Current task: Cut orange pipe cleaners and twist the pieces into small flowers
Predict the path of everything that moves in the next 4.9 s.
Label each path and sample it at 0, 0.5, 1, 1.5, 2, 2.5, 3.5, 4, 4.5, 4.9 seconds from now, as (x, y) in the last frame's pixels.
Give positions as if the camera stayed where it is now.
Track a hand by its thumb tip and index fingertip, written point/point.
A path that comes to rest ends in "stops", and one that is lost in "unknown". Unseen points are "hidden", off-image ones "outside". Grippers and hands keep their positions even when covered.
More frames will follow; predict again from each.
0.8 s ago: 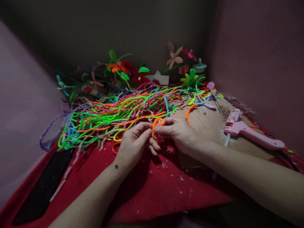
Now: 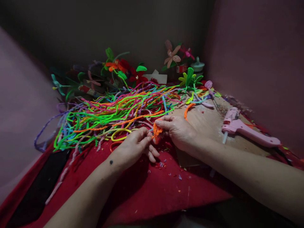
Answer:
small looped orange pipe cleaner petal: (156, 131) (156, 128) (153, 123) (153, 126) (153, 125) (149, 131) (149, 135) (149, 141) (149, 135) (148, 134)
left hand: (159, 137)/(154, 140) (154, 136)/(153, 139) (154, 130)/(152, 133) (153, 132)/(151, 135) (153, 131)/(151, 132) (151, 130)/(150, 131) (151, 131)/(150, 134) (150, 131)/(149, 135) (152, 133)/(151, 138) (147, 125)/(148, 136)
right hand: (154, 122)/(156, 125) (154, 120)/(157, 123) (151, 126)/(155, 130) (151, 129)/(156, 130) (148, 131)/(149, 133) (148, 137)/(149, 148) (147, 142)/(155, 149) (147, 145)/(153, 153) (149, 144)/(153, 150) (147, 140)/(151, 148)

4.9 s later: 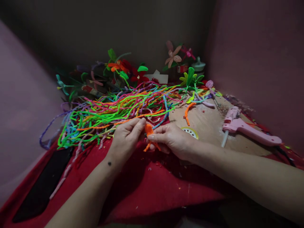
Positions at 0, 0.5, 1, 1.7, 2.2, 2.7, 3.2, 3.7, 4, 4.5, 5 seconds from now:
small looped orange pipe cleaner petal: (149, 132) (156, 124) (158, 119) (157, 121) (154, 122) (155, 126) (153, 127) (153, 123) (153, 125) (155, 123) (160, 120)
left hand: (148, 123)/(149, 134) (151, 133)/(150, 137) (160, 131)/(158, 135) (159, 129)/(156, 126) (154, 127)/(154, 129) (154, 130)/(152, 132) (153, 130)/(150, 131) (155, 129)/(155, 132) (154, 129)/(155, 132) (154, 126)/(152, 126) (151, 133)/(156, 132)
right hand: (147, 138)/(152, 146) (152, 128)/(158, 134) (153, 123)/(156, 127) (154, 126)/(157, 130) (155, 121)/(157, 129) (157, 117)/(159, 129) (155, 118)/(156, 123) (153, 121)/(155, 128) (153, 121)/(155, 129) (153, 128)/(154, 133) (155, 128)/(159, 132)

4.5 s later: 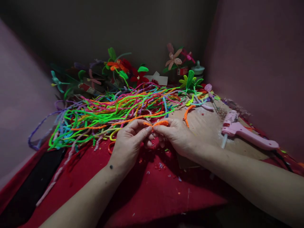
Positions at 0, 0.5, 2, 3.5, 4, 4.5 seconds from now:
small looped orange pipe cleaner petal: (156, 124) (161, 122) (160, 123) (186, 108) (180, 110) (180, 110)
left hand: (154, 127)/(152, 127) (151, 134)/(156, 134) (147, 137)/(148, 140) (182, 113)/(178, 121) (143, 125)/(144, 128) (125, 122)/(126, 126)
right hand: (153, 129)/(154, 135) (155, 129)/(159, 134) (157, 130)/(163, 132) unknown

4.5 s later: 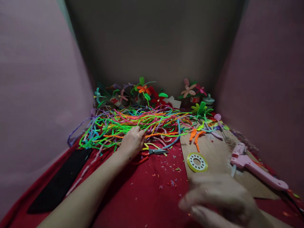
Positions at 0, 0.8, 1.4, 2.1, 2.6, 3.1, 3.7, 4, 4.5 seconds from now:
long orange pipe cleaner: hidden (152, 117) (157, 112) (152, 121) (147, 125) (146, 125) (141, 127) (140, 126) (140, 118)
left hand: (145, 136)/(144, 139) (144, 123)/(147, 118) (147, 126)/(146, 121) (164, 122)/(164, 125) (147, 118)/(146, 122) (146, 119)/(145, 120) (133, 115)/(135, 118) (130, 115)/(132, 116) (154, 126)/(156, 129)
right hand: (185, 189)/(178, 200) (159, 114)/(159, 115) (185, 104)/(182, 105) (178, 137)/(175, 140) (173, 154)/(173, 154) (170, 145)/(168, 154) (170, 154)/(164, 161) (169, 154)/(164, 158) (170, 151)/(165, 157)

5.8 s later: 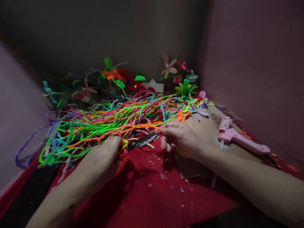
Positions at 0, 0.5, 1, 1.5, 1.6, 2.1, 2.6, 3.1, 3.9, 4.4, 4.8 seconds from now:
long orange pipe cleaner: (121, 129) (123, 131) (125, 133) (126, 135) (126, 138) (126, 135) (126, 139) (129, 128) (109, 129) (146, 149) (175, 169)
scissors with red and yellow handles: (131, 146) (134, 144) (135, 145) (136, 146) (137, 147) (138, 146) (140, 147) (140, 150) (144, 158) stops
left hand: (122, 153)/(119, 155) (121, 152)/(122, 156) (121, 153)/(123, 159) (121, 153)/(125, 158) (123, 154)/(127, 159) (126, 153)/(129, 158) (128, 154)/(131, 158) (133, 159)/(131, 159) (131, 135)/(135, 138) (141, 139)/(143, 141) (145, 141)/(144, 143)
right hand: (161, 132)/(159, 137) (159, 134)/(160, 141) (158, 136)/(160, 143) (158, 135)/(161, 143) (158, 134)/(162, 143) (159, 136)/(163, 144) (159, 137)/(162, 144) (164, 127)/(169, 136) (149, 157)/(154, 162) (151, 154)/(146, 167) (149, 158)/(145, 167)

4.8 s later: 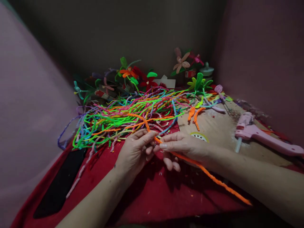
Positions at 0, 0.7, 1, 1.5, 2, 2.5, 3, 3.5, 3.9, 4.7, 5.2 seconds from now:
long orange pipe cleaner: (185, 159) (177, 160) (188, 163) (190, 167) (192, 165) (206, 171) (213, 170) (220, 157) (229, 157) stops
scissors with red and yellow handles: (156, 146) (156, 146) (156, 146) (156, 146) (156, 146) (156, 146) (156, 146) (155, 146) (141, 129) (151, 135) (152, 135)
left hand: (156, 132)/(155, 134) (158, 135)/(157, 138) (156, 132)/(157, 136) (153, 131)/(152, 134) (157, 134)/(153, 143) (155, 132)/(155, 136) (158, 134)/(152, 146) (141, 150)/(144, 152) (135, 142)/(132, 144) (138, 143)/(140, 149) (138, 141)/(141, 146)
right hand: (160, 147)/(156, 155) (160, 144)/(161, 153) (163, 144)/(160, 149) (164, 145)/(159, 149) (161, 143)/(163, 148) (162, 142)/(164, 148) (161, 145)/(162, 151) (171, 128)/(173, 135) (174, 121)/(173, 127) (174, 130)/(175, 133) (174, 130)/(178, 133)

